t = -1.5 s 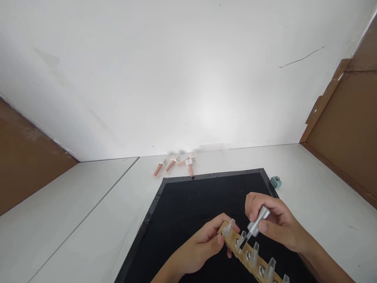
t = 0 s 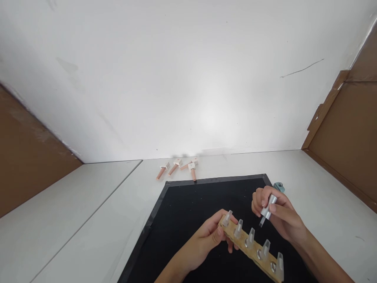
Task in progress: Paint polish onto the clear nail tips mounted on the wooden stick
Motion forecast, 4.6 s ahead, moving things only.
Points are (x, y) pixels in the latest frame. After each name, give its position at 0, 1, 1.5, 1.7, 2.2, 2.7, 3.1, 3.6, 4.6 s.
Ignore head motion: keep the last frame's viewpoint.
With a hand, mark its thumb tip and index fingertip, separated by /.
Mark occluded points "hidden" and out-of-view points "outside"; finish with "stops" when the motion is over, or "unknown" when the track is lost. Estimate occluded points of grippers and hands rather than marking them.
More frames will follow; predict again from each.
silver-capped nail polish brush: (267, 209) (264, 212) (258, 213) (263, 209) (261, 211) (257, 215) (259, 212) (260, 210) (258, 215)
right hand: (267, 203)/(265, 210) (267, 214)/(257, 215) (258, 214)/(252, 218) (264, 209)/(256, 214) (262, 211)/(253, 215) (258, 213)/(251, 220) (260, 209)/(253, 216) (261, 208)/(253, 214) (259, 212)/(251, 220)

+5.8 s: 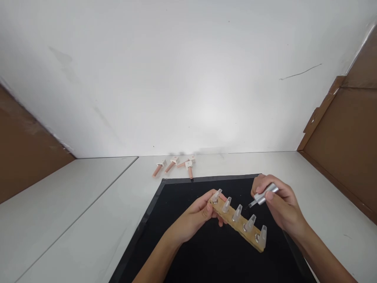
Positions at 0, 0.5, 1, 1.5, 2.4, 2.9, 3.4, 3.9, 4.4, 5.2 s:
wooden stick with clear nail tips: (237, 220) (244, 207) (247, 233) (243, 218) (238, 212) (239, 215) (248, 230) outside hidden (257, 269)
silver-capped nail polish brush: (265, 194) (282, 175) (273, 194) (268, 192) (257, 193) (265, 192) (307, 208) hidden hidden hidden
left hand: (215, 203)/(227, 207) (216, 184)/(232, 188) (222, 205)/(236, 205) (223, 201)/(233, 198) (222, 198)/(229, 195) (217, 197)/(228, 193) (219, 203)/(231, 198) unknown
right hand: (264, 191)/(256, 197) (282, 171)/(270, 174) (273, 198)/(260, 202) (256, 196)/(255, 198) (245, 193)/(247, 198) (256, 195)/(257, 194) unknown

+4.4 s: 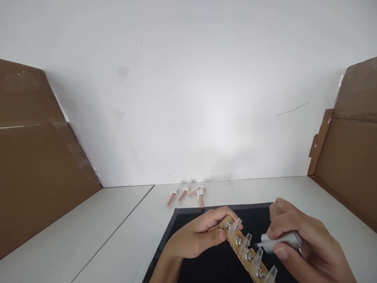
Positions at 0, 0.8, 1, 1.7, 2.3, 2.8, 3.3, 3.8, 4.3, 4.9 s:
wooden stick with clear nail tips: (249, 254) (253, 248) (255, 248) (254, 250) (256, 250) (255, 251) (256, 252) (253, 252) (253, 254) (256, 254)
silver-capped nail polish brush: (279, 242) (282, 233) (278, 234) (279, 231) (278, 235) (281, 227) (276, 228) (279, 235) (287, 225) (286, 234)
left hand: (232, 234)/(241, 232) (237, 231)/(245, 230) (238, 230)/(247, 230) (238, 231)/(244, 229) (240, 232)/(246, 229) (237, 233)/(244, 230) (239, 235)/(246, 231) (234, 233)/(243, 231) stops
right hand: (276, 241)/(271, 247) (277, 229)/(277, 241) (269, 230)/(271, 242) (268, 226)/(273, 237) (266, 227)/(273, 241) (272, 221)/(276, 233) (269, 220)/(273, 236) (270, 231)/(273, 243) (278, 217)/(282, 230) (277, 229)/(278, 238)

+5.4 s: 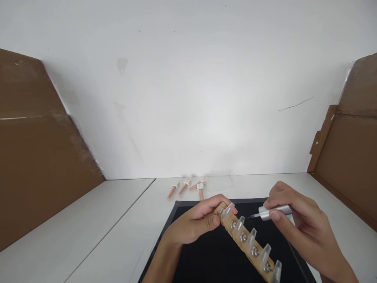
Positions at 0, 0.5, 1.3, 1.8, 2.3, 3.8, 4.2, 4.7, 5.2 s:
wooden stick with clear nail tips: (247, 243) (245, 203) (255, 200) (257, 204) (253, 219) (271, 225) stops
silver-capped nail polish brush: (272, 211) (291, 183) (281, 181) (278, 184) (291, 193) (297, 203) (300, 201) stops
left hand: (224, 218)/(237, 217) (223, 193)/(233, 191) (246, 198)/(242, 195) (255, 207)/(251, 197) (248, 221)/(252, 208) (264, 226)/(268, 213) stops
right hand: (266, 207)/(264, 216) (291, 178)/(284, 182) (291, 178)/(285, 182) (289, 180)/(283, 183) (289, 184)/(288, 191) (292, 204)/(291, 202) (295, 202)/(294, 200) (295, 203)/(294, 201) (294, 199)/(295, 199)

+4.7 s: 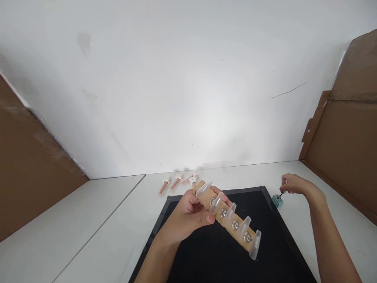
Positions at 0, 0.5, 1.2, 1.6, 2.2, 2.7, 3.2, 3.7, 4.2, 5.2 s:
wooden stick with clear nail tips: (227, 216) (227, 216) (227, 218) (228, 218) (225, 220) (225, 222) (225, 218) (223, 222) (225, 221) (221, 224)
silver-capped nail polish brush: (285, 188) (285, 187) (262, 200) (256, 203) (264, 198) (260, 198) (256, 202) (264, 196) (258, 195) (261, 190)
left hand: (215, 219)/(226, 203) (216, 220)/(225, 202) (217, 219)/(227, 205) (220, 220)/(231, 205) (217, 224)/(227, 203) (218, 228)/(229, 207) (216, 222)/(225, 200) (215, 225)/(226, 206) (217, 226)/(228, 208) (214, 228)/(224, 210)
right hand: (279, 188)/(278, 186) (278, 185)/(279, 185) (261, 198)/(258, 201) (255, 202)/(252, 207) (261, 193)/(257, 197) (256, 194)/(255, 197) (256, 199)/(253, 204) (262, 191)/(258, 194) (253, 191)/(253, 196) (267, 190)/(254, 175)

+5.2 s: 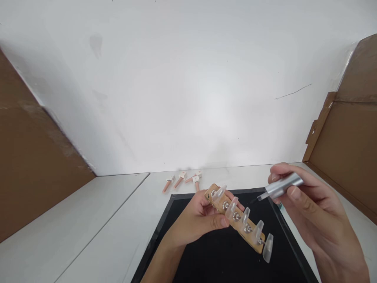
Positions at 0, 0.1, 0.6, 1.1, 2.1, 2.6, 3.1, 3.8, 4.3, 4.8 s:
wooden stick with clear nail tips: (239, 219) (239, 218) (242, 215) (244, 217) (244, 215) (242, 214) (239, 212) (236, 213) (238, 212) (233, 219)
silver-capped nail polish brush: (282, 186) (279, 191) (274, 196) (271, 195) (272, 199) (272, 197) (274, 196) (271, 200) (271, 201) (270, 198)
left hand: (233, 222)/(240, 206) (234, 223)/(241, 206) (239, 221)/(245, 202) (240, 226)/(246, 205) (242, 222)/(248, 203) (239, 222)/(245, 205) (234, 219)/(240, 201) (227, 216)/(237, 198) (227, 216)/(238, 194) (221, 221)/(232, 200)
right hand: (288, 187)/(274, 172) (287, 189)/(276, 168) (280, 197)/(276, 173) (273, 196)/(272, 175) (278, 201)/(271, 180) (280, 201)/(273, 180) (279, 197)/(275, 180) (278, 204)/(276, 185) (273, 205)/(275, 187) (277, 202)/(280, 184)

